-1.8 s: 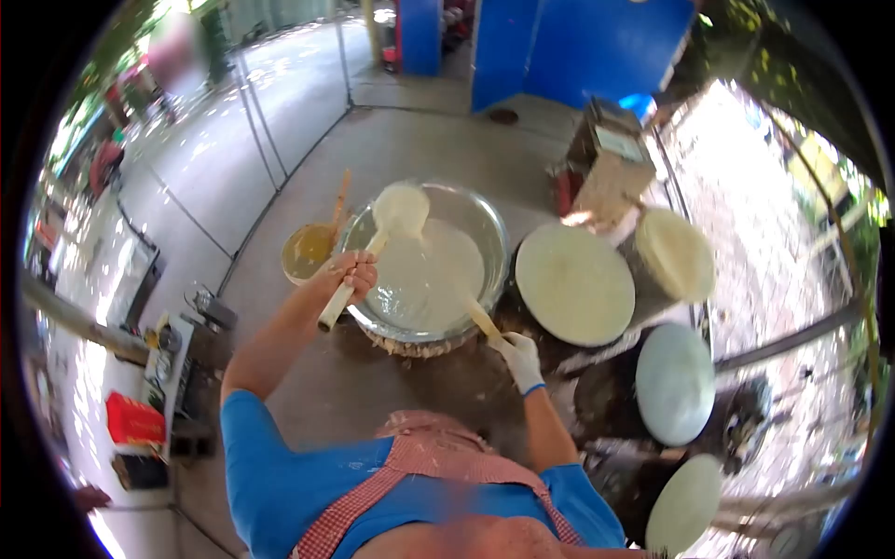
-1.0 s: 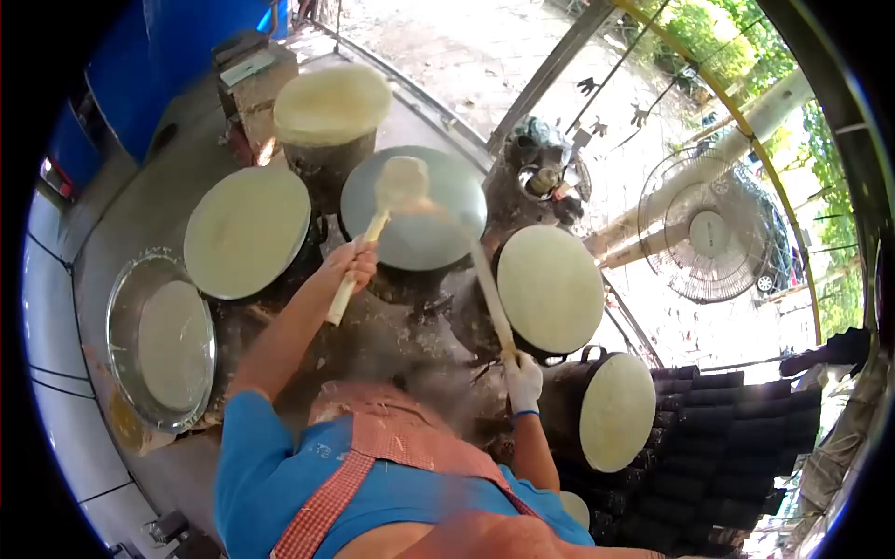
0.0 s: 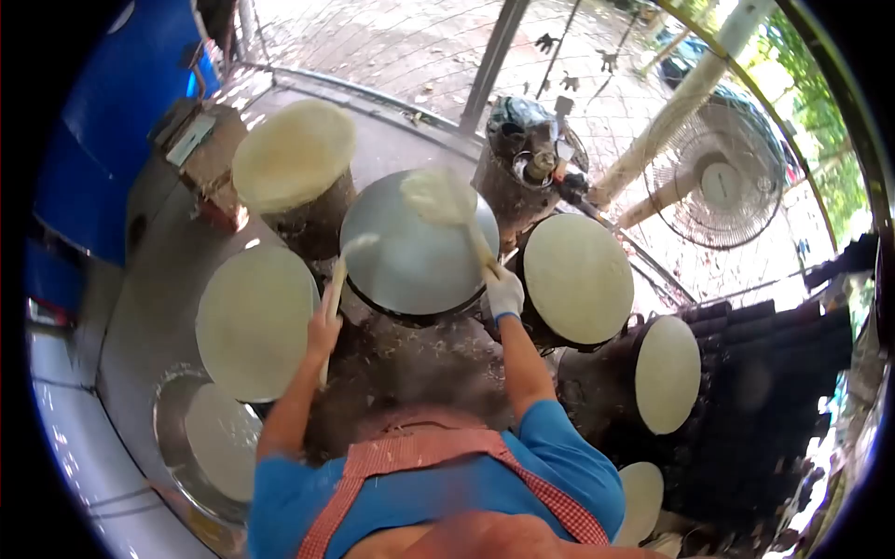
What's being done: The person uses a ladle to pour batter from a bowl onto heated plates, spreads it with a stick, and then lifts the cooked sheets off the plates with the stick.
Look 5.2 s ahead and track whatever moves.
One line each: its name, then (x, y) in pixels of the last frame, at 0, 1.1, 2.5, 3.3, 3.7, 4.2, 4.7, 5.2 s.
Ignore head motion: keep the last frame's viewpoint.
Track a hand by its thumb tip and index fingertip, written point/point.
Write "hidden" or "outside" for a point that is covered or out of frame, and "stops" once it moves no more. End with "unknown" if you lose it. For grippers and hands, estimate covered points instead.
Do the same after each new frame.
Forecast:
metal ladle with pale handle: (337, 286) (336, 349) (352, 415) (317, 449) (313, 476) (323, 462) (333, 441) (363, 417)
flat wooden spreading stick: (474, 232) (458, 207) (437, 265) (448, 336) (438, 331) (400, 325) (475, 295) (483, 217)
left hand: (336, 322)/(329, 289) (349, 389)/(331, 364) (361, 447)/(363, 429) (315, 466)/(321, 461) (309, 502)/(317, 490) (326, 490)/(332, 467) (331, 465)/(339, 452) (353, 454)/(356, 459)
right hand: (474, 269)/(477, 265) (490, 241)/(486, 244) (497, 261)/(490, 261) (474, 379)/(474, 370) (442, 370)/(450, 364) (430, 357)/(436, 350) (485, 333)/(489, 331) (497, 248)/(497, 250)

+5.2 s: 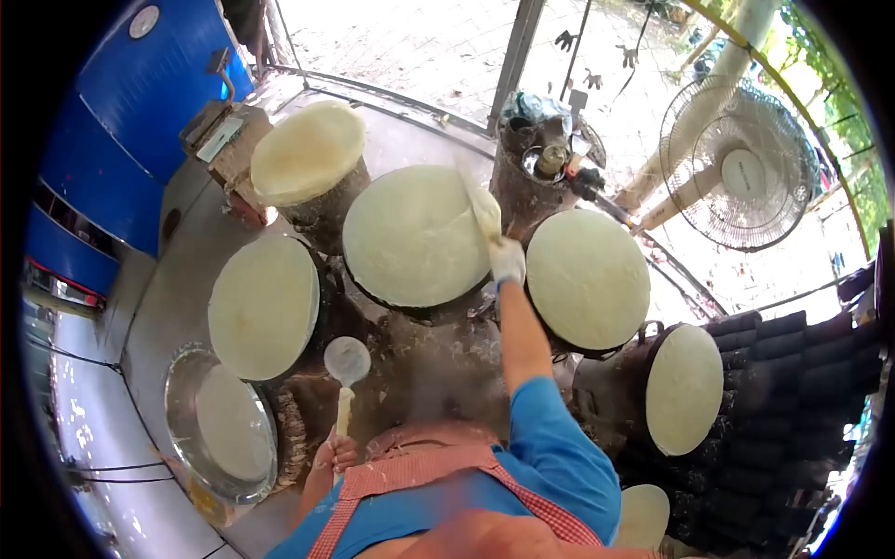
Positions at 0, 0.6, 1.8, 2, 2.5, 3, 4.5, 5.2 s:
metal ladle with pale handle: (344, 402) (307, 407) (347, 332) (354, 359) (266, 420) (229, 368) (345, 485) (480, 547)
flat wooden spreading stick: (480, 210) (433, 267) (434, 317) (443, 328) (369, 314) (254, 368) (511, 504) outside
left hand: (329, 436)/(332, 442) (304, 425)/(296, 437) (353, 340)/(352, 343) (352, 360)/(353, 369) (269, 420)/(270, 429) (236, 367)/(237, 368) (326, 489)/(311, 491) (467, 543)/(473, 554)
right hand: (493, 241)/(495, 244) (452, 316)/(454, 309) (462, 368)/(469, 359) (462, 378)/(469, 370) (417, 369)/(418, 353) (292, 407)/(299, 397) (486, 546)/(499, 537) outside

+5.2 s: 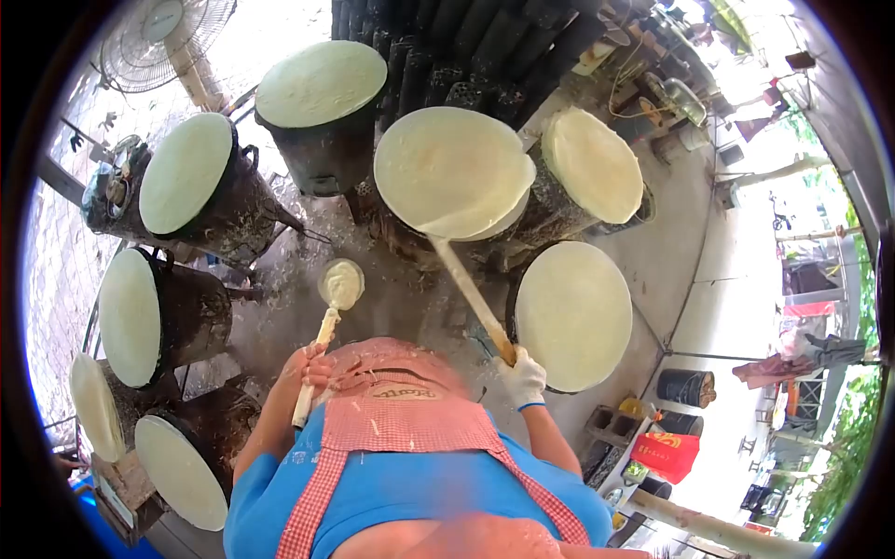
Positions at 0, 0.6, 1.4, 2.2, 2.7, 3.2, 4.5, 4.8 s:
metal ladle with pale handle: (326, 331) (292, 352) (304, 308) (340, 331) (334, 548) (360, 549) outside (245, 477)
flat wooden spreading stick: (468, 291) (401, 250) (669, 74) (656, 166) (248, 448) (309, 542) (262, 556) (297, 424)
thin round cooked sheet with browned centre: (453, 170) (450, 168) (567, 90) (593, 164) stops
left hand: (319, 345)/(332, 342) (287, 366)/(296, 366) (301, 323)/(296, 331) (334, 348)/(344, 338) (356, 551)/(332, 542) (352, 547)/(350, 542) outside (248, 478)/(249, 486)
right hand: (499, 361)/(516, 349) (475, 231)/(476, 223) (631, 108)/(628, 111) (633, 189)/(641, 201) (282, 418)/(278, 402) (302, 534)/(293, 524) (300, 533)/(297, 527) (363, 415)/(367, 402)

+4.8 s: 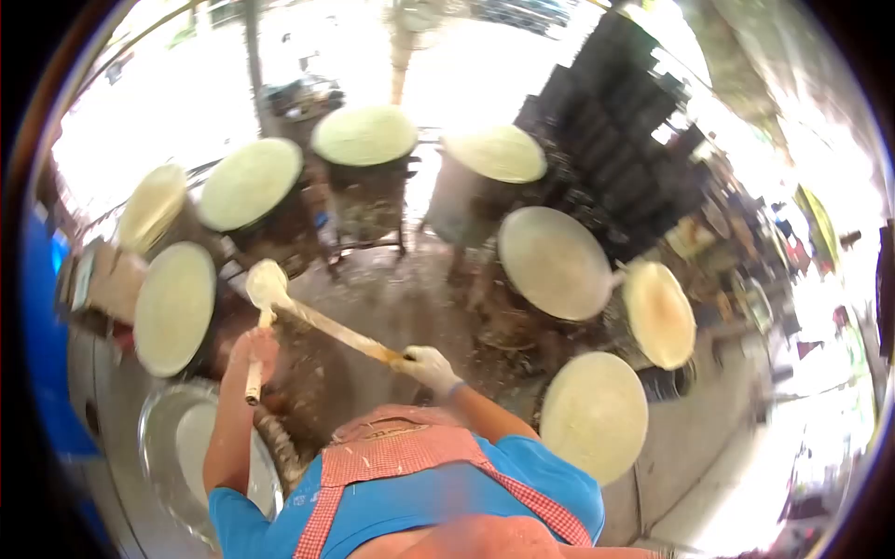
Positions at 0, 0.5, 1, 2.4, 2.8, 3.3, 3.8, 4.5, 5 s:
metal ladle with pale handle: (264, 323) (552, 234) (567, 228) (469, 223) (438, 238) (423, 245) (401, 250) (377, 251) (365, 226)
flat wooden spreading stick: (340, 333) (608, 312) (593, 269) (567, 251) (576, 263) (592, 239) (565, 230) (559, 312) (497, 277)
left hand: (265, 326)/(260, 331) (548, 247)/(550, 241) (548, 237)/(565, 223) (453, 236)/(464, 220) (431, 256)/(437, 241) (422, 264)/(422, 247) (399, 272)/(396, 253) (368, 267)/(370, 251) (348, 239)/(361, 225)
right hand: (399, 365)/(405, 363) (595, 363)/(601, 364) (571, 300)/(573, 304) (569, 289)/(566, 290) (591, 293)/(587, 295) (602, 272)/(599, 272) (592, 260)/(589, 260) (599, 356)/(593, 357) (481, 300)/(486, 310)

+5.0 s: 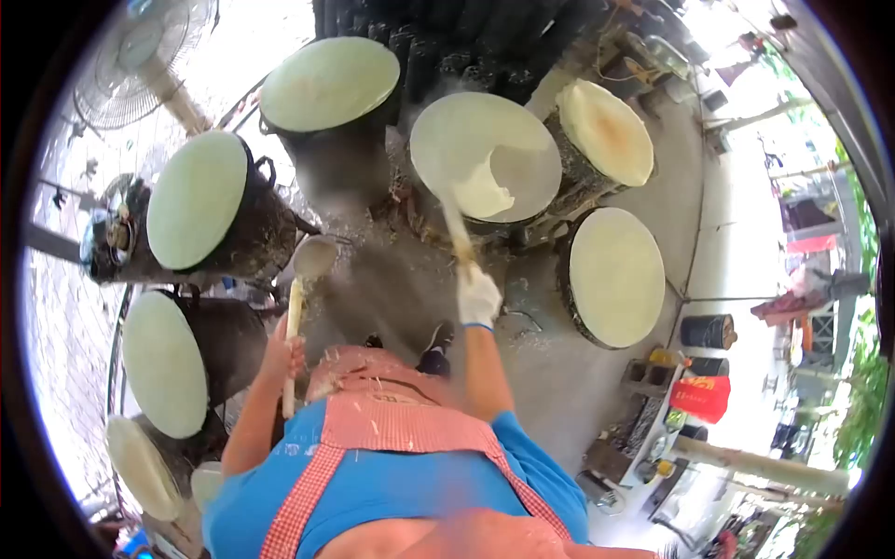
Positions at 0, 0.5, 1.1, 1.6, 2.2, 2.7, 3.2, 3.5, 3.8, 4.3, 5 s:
metal ladle with pale handle: (295, 310) (295, 315) (343, 294) (376, 286) (339, 283) (344, 245) (450, 177) (397, 218) (386, 209) (300, 263) (288, 235)
flat wooden spreading stick: (456, 231) (522, 228) (498, 236) (554, 159) (519, 191) (525, 178) (513, 205) (480, 225) (465, 214) (426, 123) (339, 141)
left hand: (298, 343)/(289, 310) (292, 349)/(289, 363) (333, 328)/(324, 344) (371, 313)/(360, 324) (336, 303)/(327, 310) (337, 255)/(329, 265) (459, 184)/(457, 181) (399, 226)/(397, 229) (385, 217)/(393, 212) (305, 267)/(299, 283) (288, 242)/(283, 259)
right hand: (462, 270)/(471, 271) (519, 264)/(521, 266) (505, 269)/(509, 268) (557, 199)/(558, 201) (520, 235)/(516, 235) (550, 217)/(553, 218) (522, 257)/(529, 254) (497, 265)/(511, 251) (481, 251)/(496, 238) (458, 166)/(468, 170) (391, 167)/(399, 160)

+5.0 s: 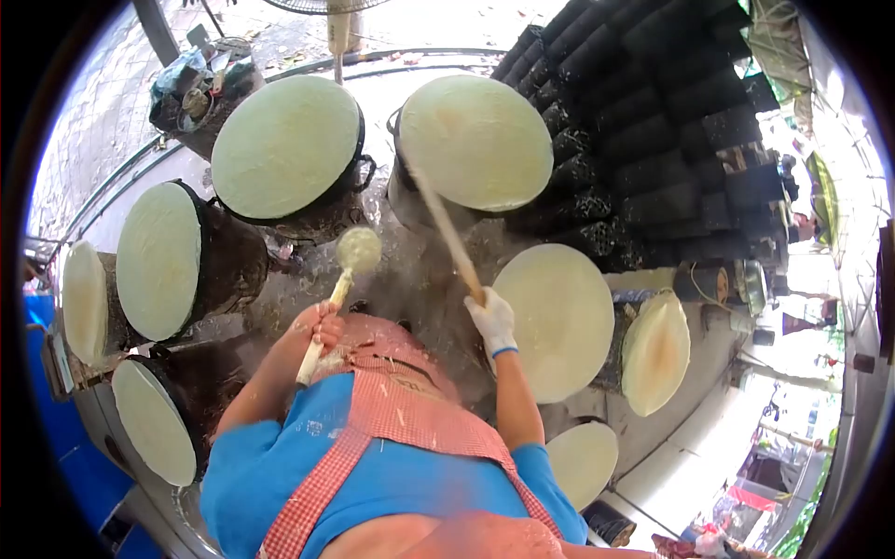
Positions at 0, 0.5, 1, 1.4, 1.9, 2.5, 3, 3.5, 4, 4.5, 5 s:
metal ladle with pale handle: (337, 296) (319, 300) (313, 269) (318, 262) (328, 260) (398, 295) (448, 316) (454, 328) (407, 386) (280, 541) (291, 541)
flat wooden spreading stick: (445, 228) (522, 79) (530, 66) (365, 148) (592, 31) (806, 301) (796, 354) (699, 433) (688, 374) (236, 429) (247, 542)
thin round pale cooked sheet: (474, 143) (474, 143) (474, 143) (474, 139) (545, 103) (716, 295) (708, 387) (679, 364) (661, 366) hidden hidden
left hand: (334, 301)/(319, 318) (316, 311)/(311, 315) (312, 279)/(308, 281) (314, 273)/(316, 268) (320, 271)/(319, 271) (387, 303)/(373, 310) (437, 320)/(425, 327) (441, 331)/(428, 343) (399, 397)/(391, 414) (293, 548)/(280, 537) (285, 539)/(281, 534)
right hand: (469, 298)/(480, 291) (465, 162)/(462, 165) (476, 143)/(473, 146) (428, 175)/(436, 164) (599, 93)/(597, 98) (790, 304)/(787, 310) (770, 363)/(765, 368) (685, 421)/(684, 419) (650, 365)/(648, 364) (294, 428)/(293, 419) (242, 535)/(236, 525)

